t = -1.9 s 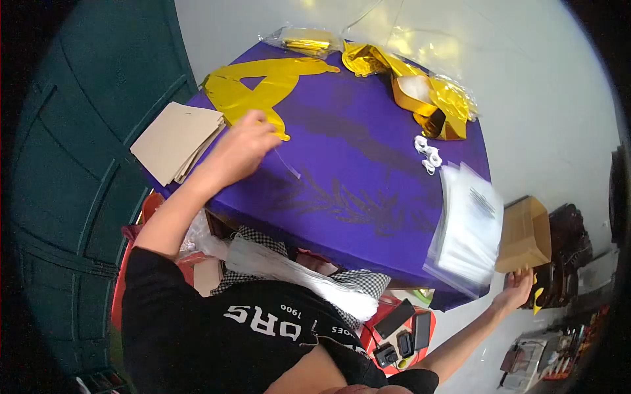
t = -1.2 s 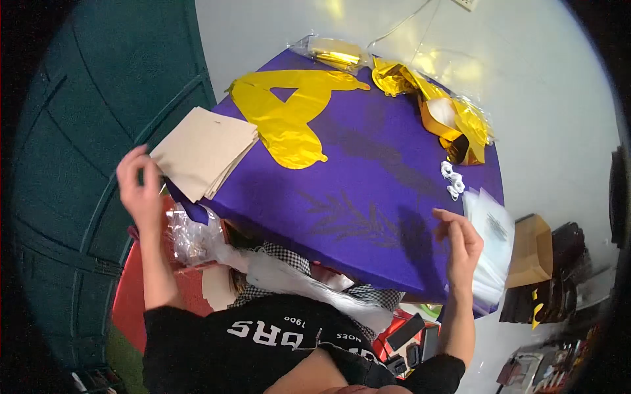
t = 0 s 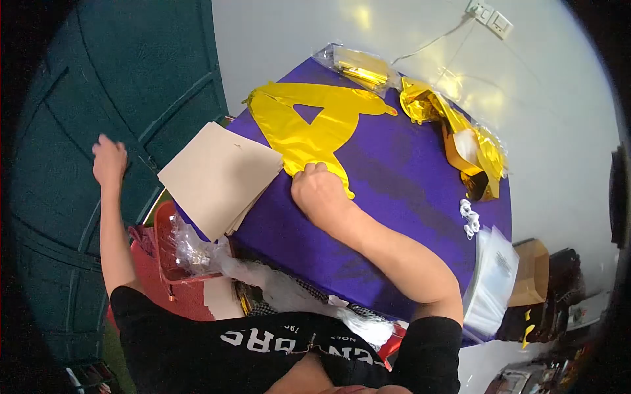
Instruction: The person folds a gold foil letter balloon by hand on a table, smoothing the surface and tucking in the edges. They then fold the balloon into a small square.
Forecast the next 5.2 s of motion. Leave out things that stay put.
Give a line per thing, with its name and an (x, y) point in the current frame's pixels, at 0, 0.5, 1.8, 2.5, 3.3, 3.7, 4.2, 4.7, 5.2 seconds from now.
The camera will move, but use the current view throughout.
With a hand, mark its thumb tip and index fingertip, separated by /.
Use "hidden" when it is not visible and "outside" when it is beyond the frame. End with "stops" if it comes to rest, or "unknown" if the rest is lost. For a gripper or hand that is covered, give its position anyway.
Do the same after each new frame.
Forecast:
gold foil letter A balloon: (314, 128) (314, 130) (318, 124) (318, 123) (319, 124) (318, 123) (323, 123) (324, 128) (336, 124)
left hand: (116, 141)/(105, 141) (273, 129)/(277, 124) (310, 141)/(313, 147) (314, 150)/(309, 150) (318, 142)/(310, 148) (316, 148)/(303, 149) (316, 145)/(315, 122) (307, 192)/(280, 174) (308, 154)/(306, 151)
right hand: (305, 189)/(309, 183) (323, 164)/(326, 163) (332, 172)/(342, 174) (324, 182)/(330, 158) (329, 182)/(334, 178) (333, 164)/(338, 171) (350, 136)/(337, 149) (380, 130)/(354, 135) (392, 121)/(369, 118)

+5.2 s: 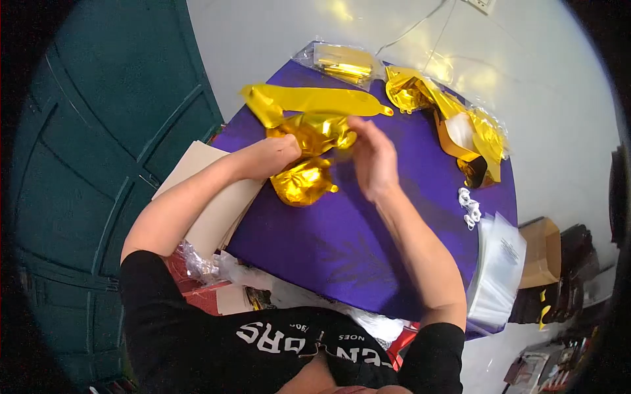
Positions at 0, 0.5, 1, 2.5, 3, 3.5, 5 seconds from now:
gold foil letter A balloon: (317, 126) (332, 114) (397, 89) (375, 252) (384, 232) (391, 235) (399, 239)
white ribbon coils: (464, 197) (464, 197) (464, 197) (464, 197) (464, 197) (464, 197) (462, 177)
left hand: (290, 162)/(288, 159) (303, 152)/(299, 111) (299, 162)/(299, 105) (369, 244)/(379, 232) (360, 186)/(353, 194) (413, 175)/(409, 169) (458, 172)/(456, 167)
right hand: (368, 119)/(345, 118) (376, 111)/(354, 100) (527, 125)/(508, 102) outside/(337, 386) (414, 285)/(426, 255) (450, 254)/(451, 252) (469, 221)/(479, 202)

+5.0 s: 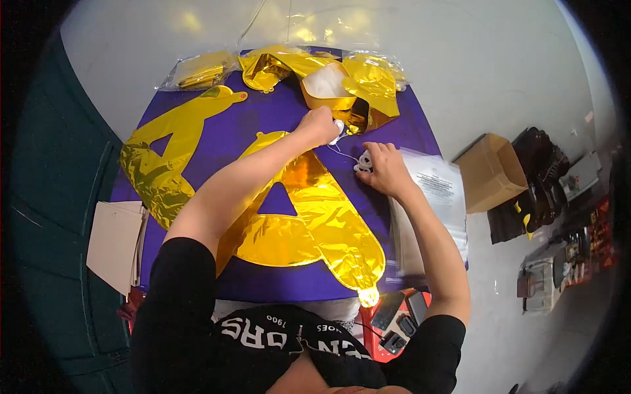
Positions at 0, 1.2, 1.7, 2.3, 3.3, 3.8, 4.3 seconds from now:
gold foil letter A balloon: (291, 219) (291, 219) (291, 219) (291, 219) (291, 219) (279, 215) (277, 225)
left hand: (331, 125)/(329, 121) (334, 147)/(334, 144) (329, 132)/(338, 129) (328, 140)/(335, 134) (253, 159)/(256, 140) (248, 231)/(243, 192) (248, 91)/(246, 96)
right hand: (363, 171)/(366, 146) (385, 146)/(383, 148) (381, 145)/(380, 140) (347, 151)/(349, 151) (369, 150)/(373, 133) (301, 219)/(302, 191) (263, 185)/(264, 163)

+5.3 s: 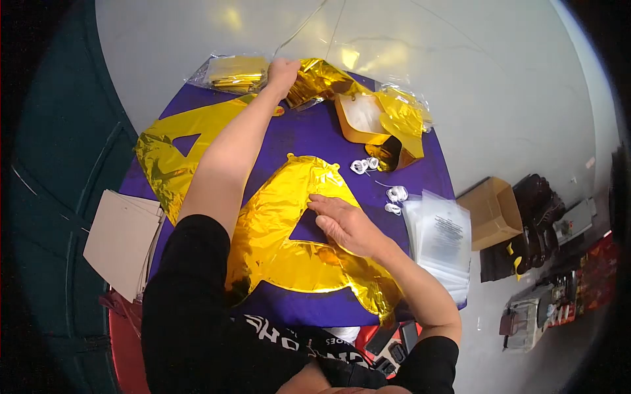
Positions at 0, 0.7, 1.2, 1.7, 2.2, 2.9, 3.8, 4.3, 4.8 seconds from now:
gold foil letter balloon: (320, 81) (291, 127) (273, 170) (264, 165) (268, 162) (265, 162) (285, 154) (402, 149) (450, 197)
bunch of gold foil letter balloons: (311, 86) (285, 134) (265, 183) (249, 183) (250, 181) (249, 177) (253, 192) (256, 177) (313, 53)
left hand: (299, 64)/(296, 72) (255, 122)/(275, 120) (223, 181)/(233, 182) (225, 186)/(232, 188) (229, 194)/(236, 193) (215, 180)/(234, 187) (229, 191)/(232, 197) (246, 157)/(248, 155) (299, 26)/(298, 32)
right hand: (318, 221)/(312, 204) (397, 152)/(351, 158) (321, 180)/(326, 176) (251, 235)/(247, 217) (254, 220)/(261, 219) (255, 201)/(264, 207) (328, 168)/(317, 155) (469, 143)/(477, 118) (523, 198)/(531, 172)

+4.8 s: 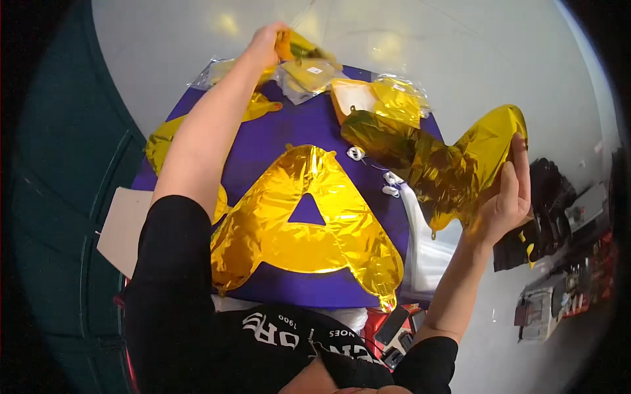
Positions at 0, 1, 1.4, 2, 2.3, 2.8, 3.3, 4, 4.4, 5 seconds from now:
gold foil letter balloon: (442, 172) (398, 163) (328, 227) (319, 233) (319, 214) (326, 191) (335, 188) (336, 191) (339, 190) (427, 139)
bunch of gold foil letter balloons: (301, 49) (302, 91) (297, 93) (297, 93) (297, 93) (297, 93) (301, 90) (302, 89) (293, 110) (272, 163)
left hand: (286, 26)/(286, 31) (281, 86)/(273, 87) (284, 214)/(288, 249) (280, 238)/(284, 237) (300, 216)/(302, 217) (280, 106)/(277, 106) (280, 109)/(267, 97) (287, 90)/(285, 88) (272, 120)/(270, 113) (254, 161)/(257, 160)
right hand: (511, 164)/(518, 137) (427, 206)/(422, 174) (277, 297)/(265, 285) (294, 312)/(289, 288) (301, 295)/(296, 277) (379, 217)/(369, 201) (364, 218)/(370, 198) (369, 191)/(376, 191) (377, 163)/(378, 160) (475, 65)/(464, 55)

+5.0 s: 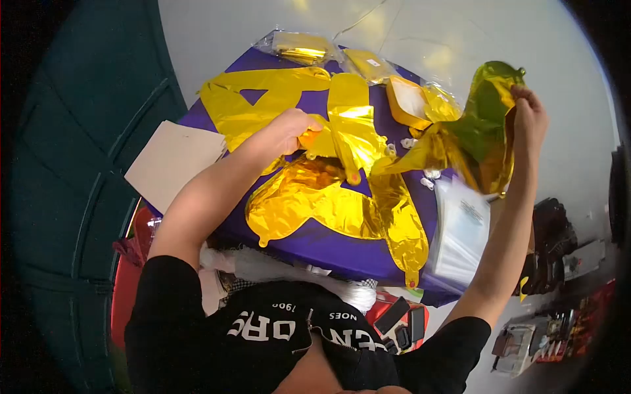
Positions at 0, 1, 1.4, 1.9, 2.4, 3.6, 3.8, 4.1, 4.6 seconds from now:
gold foil letter balloon: (471, 143) (340, 154) (340, 157) (336, 155) (331, 156) (333, 155) (338, 144) (335, 152) (335, 157)
bunch of gold foil letter balloons: (347, 128) (322, 178) (341, 198) (342, 195) (305, 211) (308, 201) (316, 197) (299, 200) (293, 206)
left hand: (321, 124)/(323, 125) (302, 170)/(311, 165) (298, 175)/(307, 170) (298, 173)/(308, 170) (302, 176)/(311, 172) (297, 184)/(307, 176) (298, 186)/(306, 183) (302, 184)/(312, 175) (303, 179)/(310, 175)
right hand: (520, 95)/(513, 86) (327, 215)/(317, 212) (405, 156)/(406, 145) (406, 130)/(411, 136) (335, 210)/(334, 196) (340, 191)/(332, 170) (374, 157)/(380, 154) (336, 207)/(332, 205) (318, 224)/(313, 205)

